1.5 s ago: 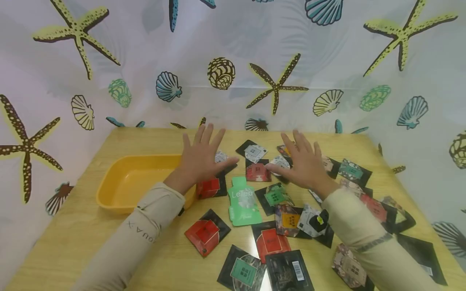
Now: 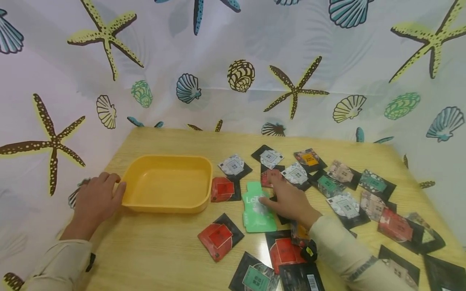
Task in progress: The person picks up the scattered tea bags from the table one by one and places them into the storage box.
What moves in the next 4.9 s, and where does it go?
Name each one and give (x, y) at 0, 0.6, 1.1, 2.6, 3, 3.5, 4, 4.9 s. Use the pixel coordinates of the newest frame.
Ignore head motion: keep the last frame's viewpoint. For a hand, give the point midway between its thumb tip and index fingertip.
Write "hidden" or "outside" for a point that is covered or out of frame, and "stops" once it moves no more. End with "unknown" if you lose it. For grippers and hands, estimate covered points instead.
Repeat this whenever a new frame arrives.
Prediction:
light green bottle-shaped sachet: (258, 209) (257, 209) (257, 207) (212, 183) (193, 186) (187, 191) stops
left hand: (129, 181) (124, 188) stops
right hand: (264, 189) (264, 207) (264, 208) (226, 179) (209, 178) (211, 178) (229, 189) (214, 228)

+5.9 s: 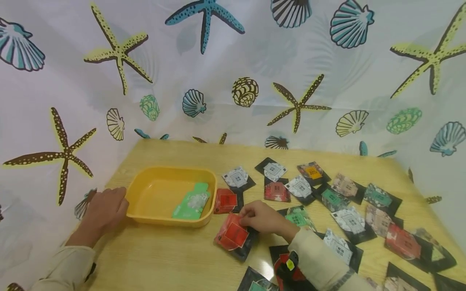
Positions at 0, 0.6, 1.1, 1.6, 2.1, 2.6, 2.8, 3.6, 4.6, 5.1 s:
red and black tea bag: (235, 236) (229, 199) (212, 192) (194, 193) (187, 183) stops
black tea bag with teal label: (256, 282) (256, 282) (256, 282) (256, 282) (256, 282) (256, 282) (256, 282) (249, 277) (221, 201) (192, 199)
right hand: (241, 218) (241, 191) (225, 188) (205, 189) (225, 184) (244, 227) (245, 248) (242, 279) (235, 191) (209, 190)

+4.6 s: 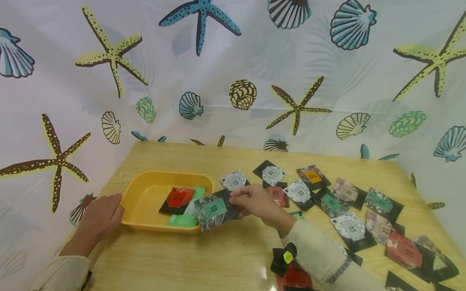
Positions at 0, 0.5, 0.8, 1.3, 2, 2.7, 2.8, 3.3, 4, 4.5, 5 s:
black tea bag with teal label: (216, 209) (188, 207) (180, 209) (163, 206) stops
red and black tea bag: (225, 207) (225, 207) (225, 207) (225, 207) (227, 207) (235, 191) (231, 186) (187, 201) (183, 200) stops
right hand: (232, 197) (206, 196) (196, 201) (232, 190) (229, 201) (243, 180) (240, 177) (201, 192) (247, 179) (242, 178) (247, 186)

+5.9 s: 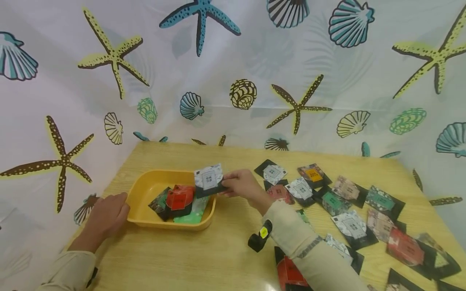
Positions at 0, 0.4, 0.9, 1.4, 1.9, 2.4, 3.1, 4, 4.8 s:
white patterned and black tea bag: (210, 180) (169, 202) (150, 204) stops
dark red and black tea bag: (279, 192) (279, 192) (279, 192) (276, 193) (270, 193) (252, 189) (188, 203) (169, 197) (169, 197)
white patterned and black tea bag: (271, 171) (271, 171) (271, 171) (271, 171) (271, 171) (271, 171) (271, 171) (260, 169) (254, 178)
right hand: (224, 180) (190, 199) (249, 173) (283, 190) (279, 196) (261, 187) (201, 195) (264, 166) (265, 173)

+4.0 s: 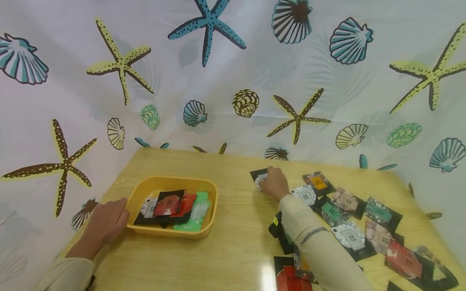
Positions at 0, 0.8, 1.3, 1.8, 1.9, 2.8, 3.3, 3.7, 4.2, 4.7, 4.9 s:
white patterned and black tea bag: (260, 179) (253, 188) (233, 181) (204, 200) (199, 205) (195, 214) stops
floral tea bag with green label: (294, 235) (294, 235) (294, 235) (294, 235) (294, 235) (294, 235) (293, 235) (292, 230) (259, 214) (197, 210) (189, 211)
right hand: (264, 175) (264, 182) (247, 177) (217, 191) (211, 195) (282, 208) (286, 226) (289, 222) (268, 205) (212, 201) (201, 203)

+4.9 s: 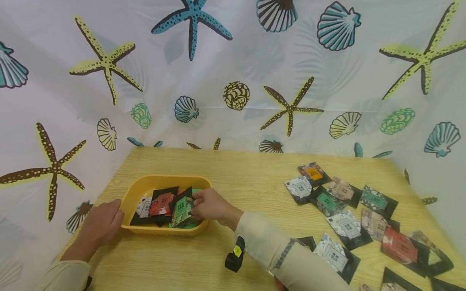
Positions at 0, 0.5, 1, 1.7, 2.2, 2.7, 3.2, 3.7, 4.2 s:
floral tea bag with green label: (183, 209) (166, 212) stops
floral tea bag with orange label: (299, 254) (299, 254) (299, 254) (299, 255) (295, 249) (245, 212) (185, 203) (149, 210) (149, 210)
right hand: (196, 200) (197, 199) (256, 205) (300, 247) (292, 229) (256, 202) (201, 200) (181, 203) (248, 209)

